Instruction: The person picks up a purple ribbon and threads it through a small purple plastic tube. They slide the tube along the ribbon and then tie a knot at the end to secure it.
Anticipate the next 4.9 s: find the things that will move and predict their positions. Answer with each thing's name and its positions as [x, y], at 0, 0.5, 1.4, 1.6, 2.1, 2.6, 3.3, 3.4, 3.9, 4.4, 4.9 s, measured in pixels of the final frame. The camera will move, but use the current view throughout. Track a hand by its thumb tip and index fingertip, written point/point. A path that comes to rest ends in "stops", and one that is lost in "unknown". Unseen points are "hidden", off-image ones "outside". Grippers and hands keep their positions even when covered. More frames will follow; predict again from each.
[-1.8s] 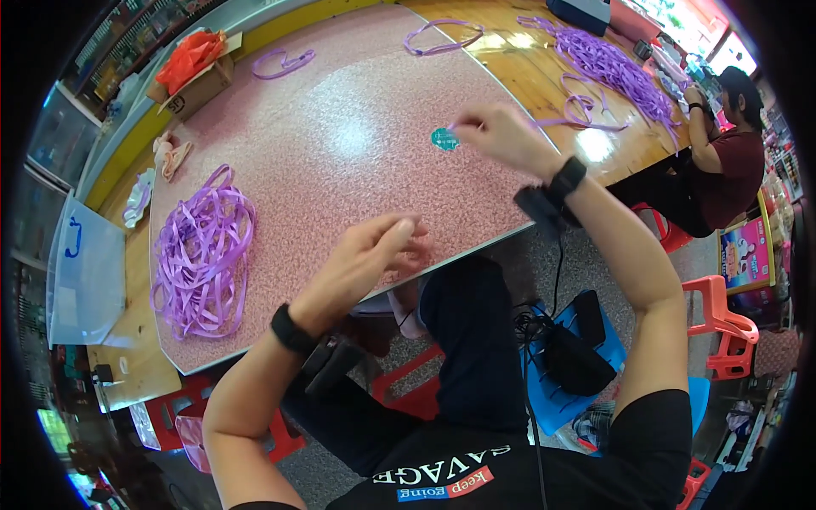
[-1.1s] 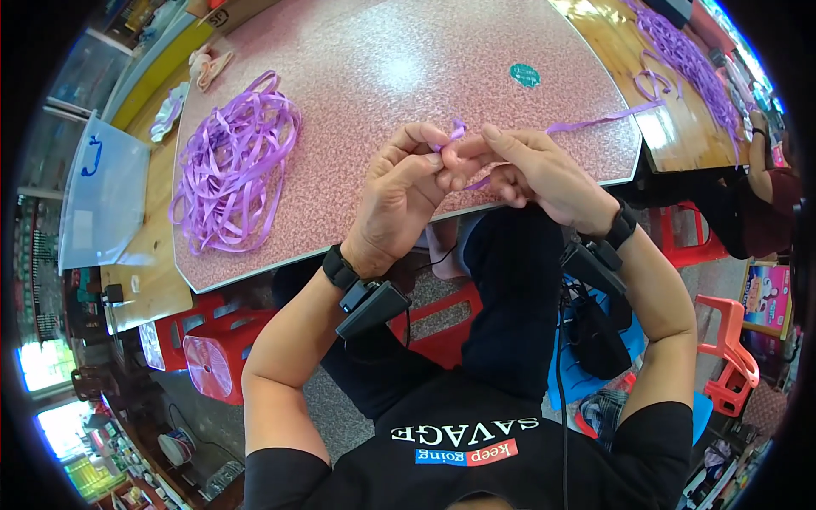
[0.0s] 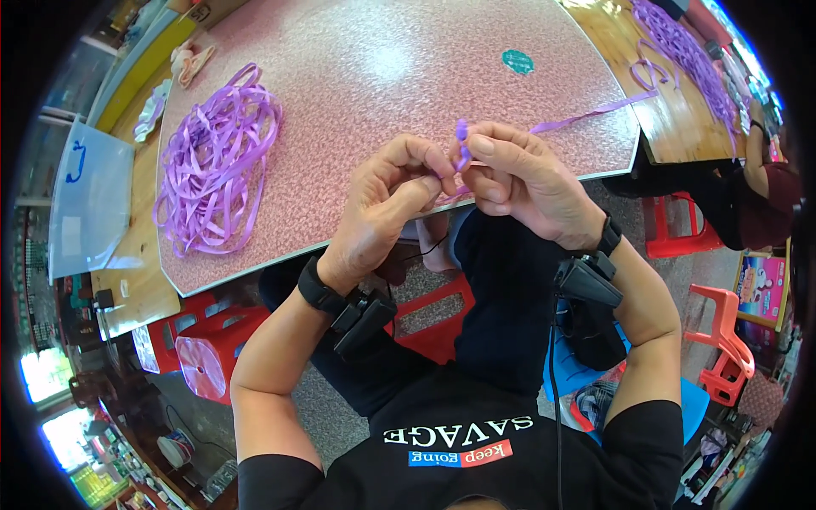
purple ribbon: [541, 129] [546, 129] [553, 136] [477, 144] [448, 112] [452, 137] [456, 141] [456, 140] [510, 141] [465, 228] [475, 235]
small purple plastic tube: [464, 150] hidden hidden hidden hidden hidden [592, 94] stops
small purple plastic socket: [462, 130] hidden hidden hidden hidden hidden [599, 95] stops
left hand: [434, 183]/[446, 169] [439, 169]/[447, 162] [399, 150]/[408, 143] [347, 158]/[353, 155] [204, 173]/[212, 168] [349, 188]/[368, 174] [365, 187]/[372, 186] [370, 193]/[378, 189] [390, 183]/[385, 179] [386, 165]/[400, 158] [409, 187]/[415, 176]
right hand: [485, 138]/[461, 148] [464, 162]/[454, 158] [508, 165]/[487, 162] [589, 147]/[569, 141] [639, 132]/[625, 118] [588, 114]/[580, 81] [458, 175]/[458, 171] [459, 171]/[459, 163] [419, 180]/[419, 172] [431, 156]/[424, 144] [426, 156]/[425, 155]

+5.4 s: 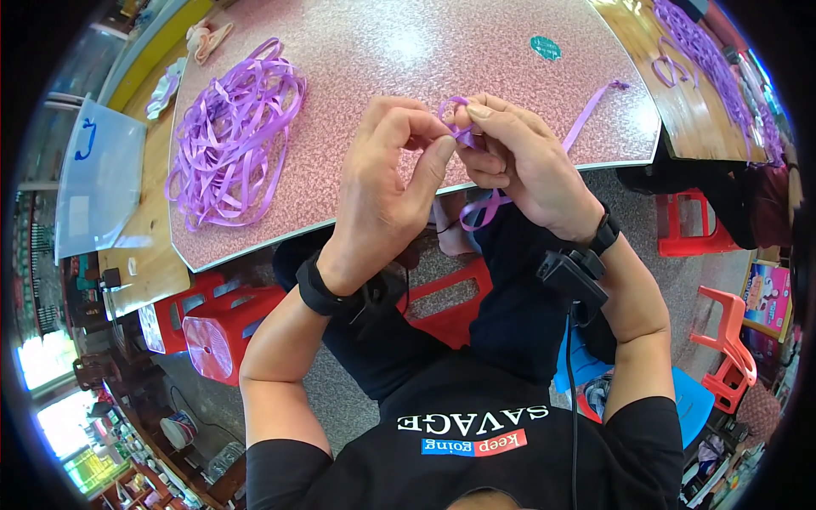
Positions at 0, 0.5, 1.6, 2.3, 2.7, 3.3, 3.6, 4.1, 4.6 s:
purple ribbon: [487, 208] [498, 189] [486, 185] [487, 181] [480, 190] [486, 184] [494, 200] [505, 193] [511, 191]
left hand: [446, 143]/[441, 132] [446, 136]/[446, 131] [453, 144]/[446, 135] [449, 134]/[443, 117] [459, 134]/[451, 117] [453, 135]/[460, 114] [457, 136]/[460, 115] [462, 130]/[456, 123] [467, 133]/[461, 121]
right hand: [475, 110]/[457, 129] [478, 110]/[457, 114] [495, 104]/[472, 89] [464, 131]/[454, 123] [468, 128]/[468, 118] [475, 112]/[459, 123] [478, 113]/[466, 129] [489, 122]/[475, 107] [499, 119]/[487, 109]

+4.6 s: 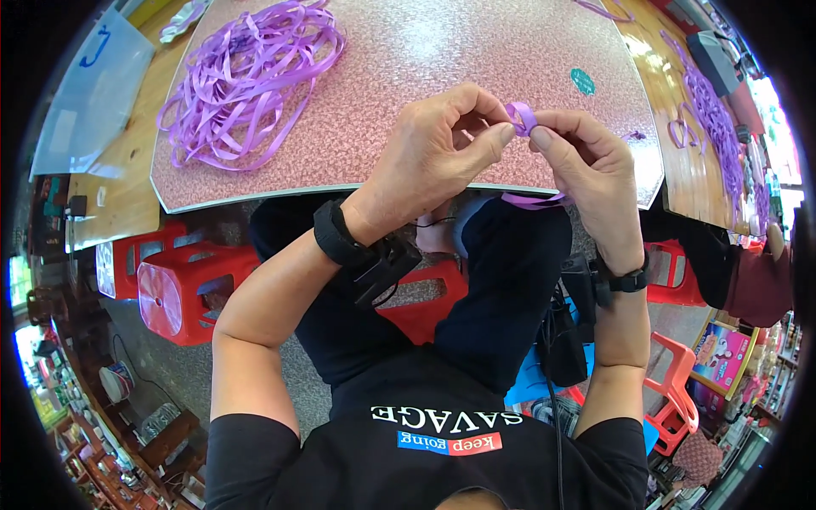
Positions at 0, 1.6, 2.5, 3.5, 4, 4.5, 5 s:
purple ribbon: [533, 201] [533, 203] [537, 206] [515, 202] [517, 205] [524, 208] [526, 204]
left hand: [508, 136]/[503, 123] [511, 137]/[504, 137] [506, 138]/[501, 132] [498, 138]/[496, 136] [492, 130]/[490, 129] stops
right hand: [543, 133]/[531, 120] [521, 141]/[518, 135] [523, 141]/[515, 132] [517, 133]/[512, 128] [519, 136]/[514, 127] [512, 138]/[509, 130] [509, 137]/[505, 128]

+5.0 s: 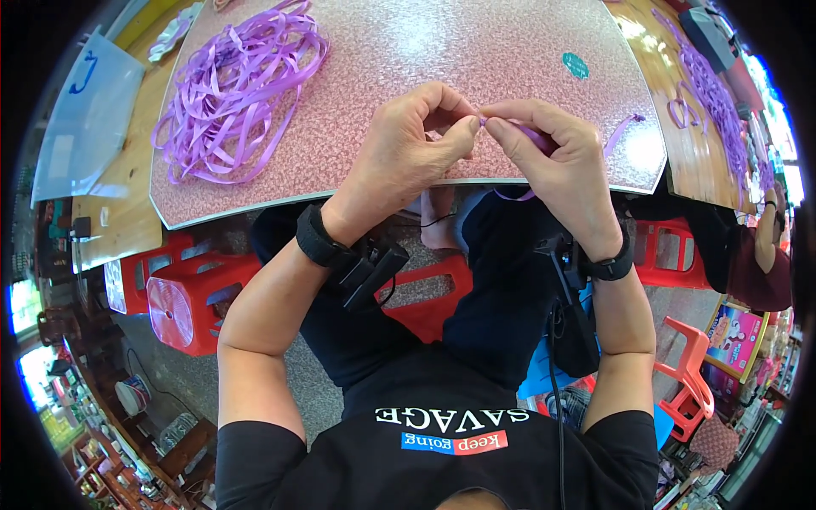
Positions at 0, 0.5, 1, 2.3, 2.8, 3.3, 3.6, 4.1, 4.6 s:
purple ribbon: [523, 196] [525, 143] [525, 143] [515, 199] [516, 197] [517, 198] [517, 202] [522, 200] [473, 177]
left hand: [477, 124]/[475, 123] [477, 127]/[476, 120] [472, 123]/[472, 121] [466, 123]/[466, 119] [478, 140]/[478, 110] [455, 134]/[450, 129] [459, 136]/[456, 129] [480, 127]/[486, 111] [293, 27]/[310, 12]
right hand: [500, 129]/[496, 120] [493, 130]/[489, 126] [499, 132]/[497, 125] [493, 132]/[490, 128] [494, 128]/[486, 127] [485, 133]/[480, 137] [491, 133]/[482, 137] [507, 116]/[492, 118] [641, 116]/[637, 102]

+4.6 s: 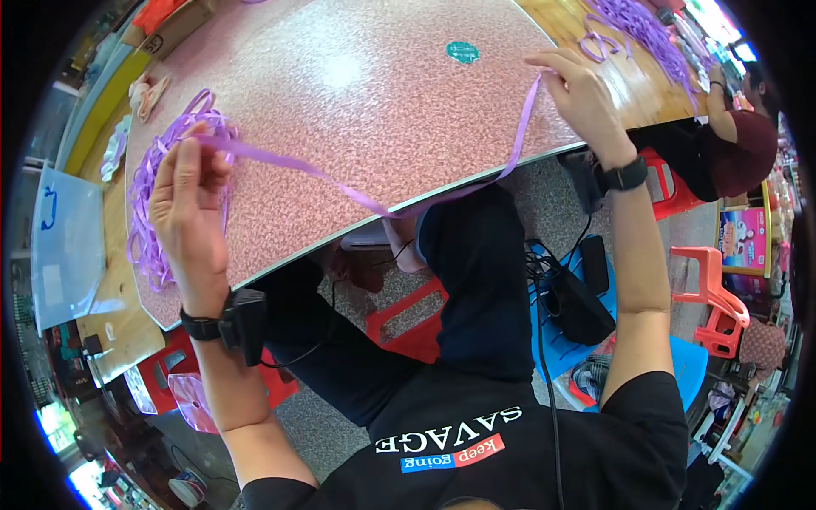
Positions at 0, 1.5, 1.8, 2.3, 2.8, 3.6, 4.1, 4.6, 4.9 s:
purple ribbon: [383, 210] [336, 149] [344, 156] [286, 172] [281, 168] [345, 86] [383, 93] [356, 102] [366, 102]
small purple plastic tube: hidden hidden [511, 93] [477, 118] hidden hidden hidden hidden hidden
small purple plastic socket: [546, 70] [515, 87] [520, 98] [485, 121] hidden hidden hidden [530, 153] [513, 162]
left hand: [184, 150]/[195, 126] [258, 164]/[268, 160] [260, 137]/[277, 121] [402, 173]/[405, 123] [413, 155]/[410, 143] [181, 165]/[181, 158] [257, 120]/[268, 99] [491, 158]/[502, 129] [470, 153]/[497, 142]
right hand: [540, 70]/[531, 57] [526, 84]/[514, 85] [529, 90]/[507, 87] [501, 107]/[475, 82] [496, 120]/[475, 109] [626, 84]/[616, 74] [599, 78]/[578, 69] [529, 160]/[520, 120] [507, 173]/[502, 138]

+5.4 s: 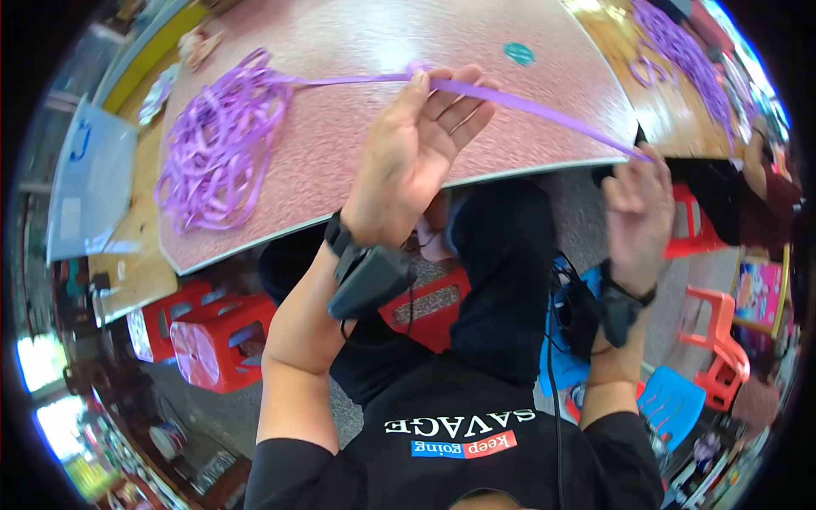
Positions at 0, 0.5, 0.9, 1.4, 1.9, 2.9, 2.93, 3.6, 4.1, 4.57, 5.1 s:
purple ribbon: [491, 94] [499, 83] [486, 114] [508, 141] [501, 146] [506, 143] stops
small purple plastic tube: hidden hidden [277, 60] [475, 141] [489, 170] [489, 178] [489, 178] [492, 192] [494, 188] [497, 182] [484, 186]
small purple plastic socket: hidden hidden hidden [527, 153] [507, 167] [498, 181] [498, 181] [501, 192] [501, 188] [503, 183] [495, 184]
left hand: [422, 74]/[452, 75] [275, 65]/[297, 53] [283, 60]/[302, 50] [471, 154]/[483, 145] [481, 180]/[491, 180] [488, 186]/[493, 189] [488, 186]/[492, 190] [491, 202]/[490, 192] [495, 203]/[489, 192] [493, 193]/[490, 188] [482, 199]/[473, 192]
right hand: [652, 174]/[641, 146] [701, 202]/[697, 182] [710, 201]/[706, 181] [538, 159]/[534, 144] [529, 160]/[506, 158] [511, 175]/[498, 166] [510, 177]/[498, 167] [513, 177]/[496, 176] [508, 174]/[500, 178] [510, 171]/[505, 175] [508, 187]/[491, 171]

